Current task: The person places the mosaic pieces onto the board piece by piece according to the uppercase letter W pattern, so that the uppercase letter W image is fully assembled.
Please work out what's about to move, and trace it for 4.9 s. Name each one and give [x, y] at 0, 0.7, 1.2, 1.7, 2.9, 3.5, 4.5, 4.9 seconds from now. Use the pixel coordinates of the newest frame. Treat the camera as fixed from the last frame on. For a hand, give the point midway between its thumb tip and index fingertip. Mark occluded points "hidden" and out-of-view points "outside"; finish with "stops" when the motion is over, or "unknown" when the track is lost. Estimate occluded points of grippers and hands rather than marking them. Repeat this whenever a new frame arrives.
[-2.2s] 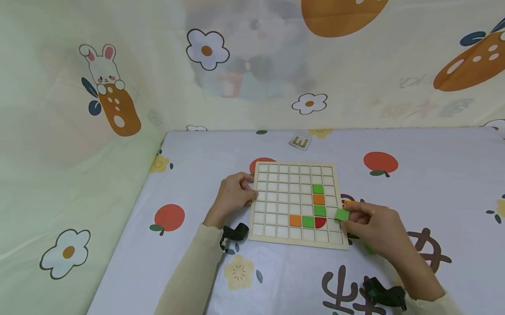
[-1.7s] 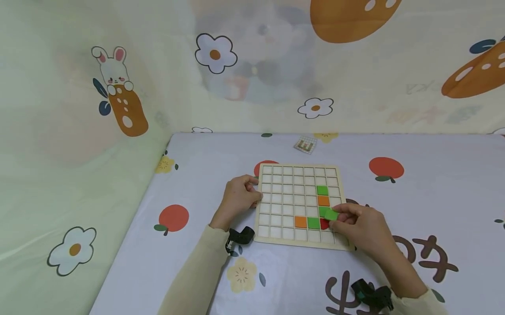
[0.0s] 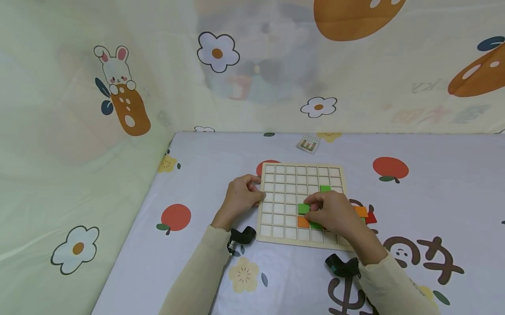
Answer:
orange square tile: [361, 212] [361, 212] [361, 212] hidden [359, 211] [359, 205] [314, 198] [306, 199]
right hand: [310, 208] [309, 208] [309, 207] [331, 204] [363, 210] [359, 204] [320, 198] [313, 198]

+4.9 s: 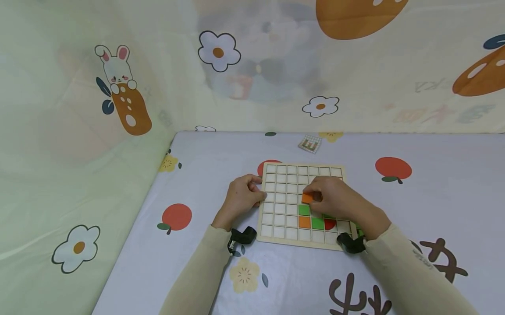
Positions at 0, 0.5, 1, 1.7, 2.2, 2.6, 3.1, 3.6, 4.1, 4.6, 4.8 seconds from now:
green square tile: [384, 255] [384, 255] [384, 255] [384, 255] [384, 255] [384, 255] [384, 255] [384, 254] [377, 253] [367, 241] [364, 241]
right hand: [315, 198] [312, 197] [312, 196] [311, 197] [327, 195] [357, 204] [379, 219] [384, 253] [381, 248] [373, 240] [369, 239]

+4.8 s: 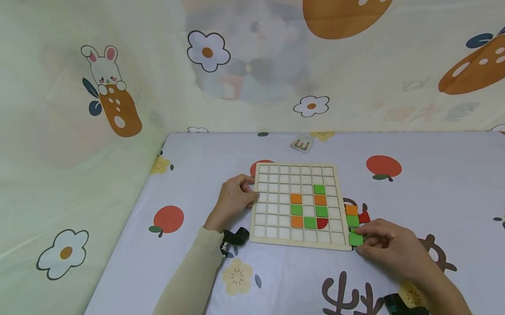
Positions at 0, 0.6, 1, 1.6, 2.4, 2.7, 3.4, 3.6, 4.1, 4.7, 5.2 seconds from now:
green square tile: [356, 239] [349, 237] [313, 227] [289, 220] [285, 219] stops
right hand: [360, 236] [351, 236] [318, 227] [298, 219] [293, 220] [292, 220] [293, 219] [293, 220] [296, 216] [345, 220] [363, 232]

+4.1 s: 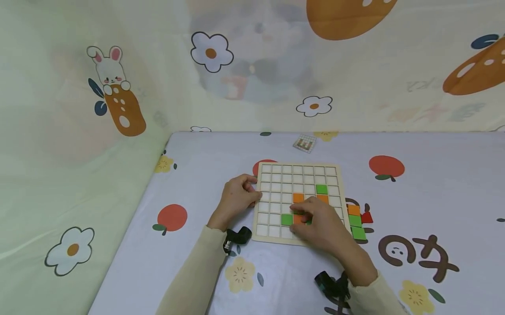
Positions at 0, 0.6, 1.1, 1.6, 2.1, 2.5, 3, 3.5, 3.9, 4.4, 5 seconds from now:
green square tile: [358, 233] [358, 233] [358, 233] [358, 233] [356, 232] [357, 235] [344, 225] [310, 203] [293, 193] [280, 186] [277, 187]
right hand: [298, 216] [347, 220] [365, 232] [366, 234] [362, 228] [362, 234] [350, 224] [316, 204] [300, 195] [287, 187] [284, 187]

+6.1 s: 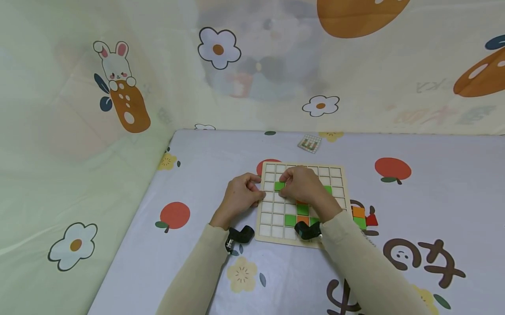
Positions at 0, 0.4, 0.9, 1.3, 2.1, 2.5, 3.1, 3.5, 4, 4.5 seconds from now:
orange square tile: [358, 212] [358, 212] [358, 212] [359, 212] [359, 212] [359, 215] [356, 206] [349, 204] [323, 197] [295, 195]
right hand: [287, 187] [286, 186] [288, 183] [317, 182] [362, 214] [363, 214] [361, 201] [354, 203] [330, 198] [304, 197]

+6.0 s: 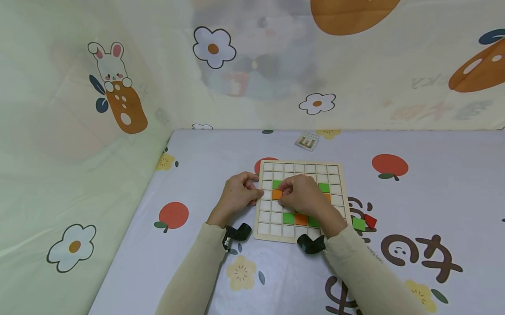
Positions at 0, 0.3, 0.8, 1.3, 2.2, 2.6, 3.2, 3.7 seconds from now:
right hand: [286, 196] [286, 195] [287, 195] [286, 195] [349, 207] [362, 223] stops

